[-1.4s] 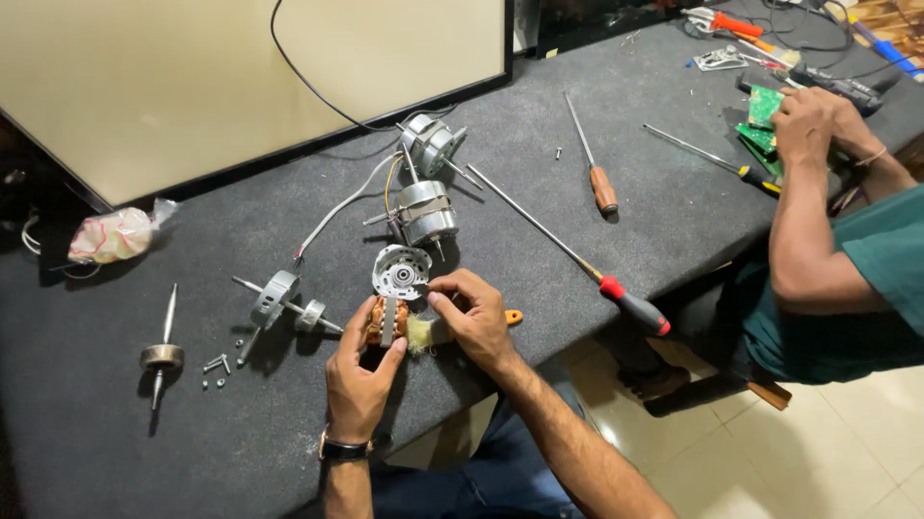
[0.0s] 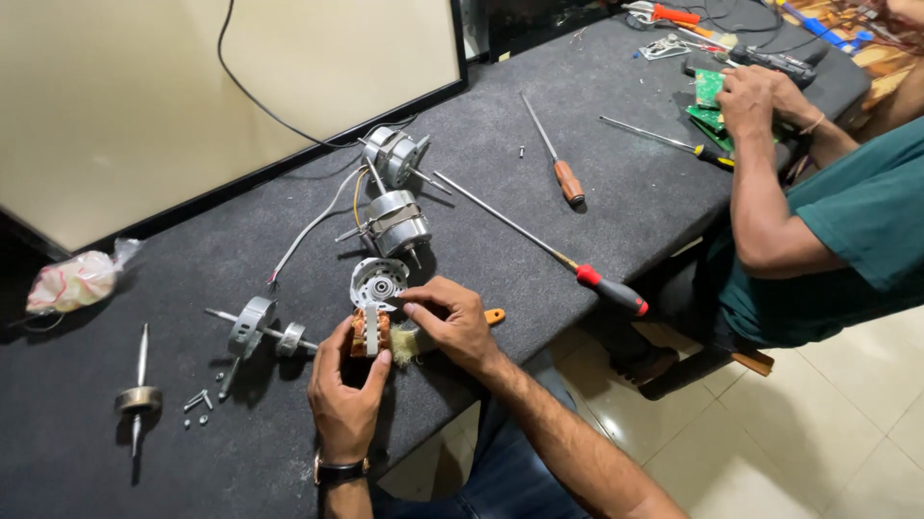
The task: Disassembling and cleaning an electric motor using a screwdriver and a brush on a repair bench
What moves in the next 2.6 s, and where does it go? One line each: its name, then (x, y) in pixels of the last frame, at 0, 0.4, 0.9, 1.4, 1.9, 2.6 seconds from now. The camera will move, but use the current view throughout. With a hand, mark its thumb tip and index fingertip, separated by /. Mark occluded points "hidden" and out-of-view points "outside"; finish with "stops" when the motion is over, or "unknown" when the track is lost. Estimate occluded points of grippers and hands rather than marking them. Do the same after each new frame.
right hand: (407, 305)/(401, 297) (408, 303)/(402, 296) (402, 313)/(394, 305) (394, 322)/(386, 320) (389, 331)/(377, 335) (389, 334)/(380, 332)

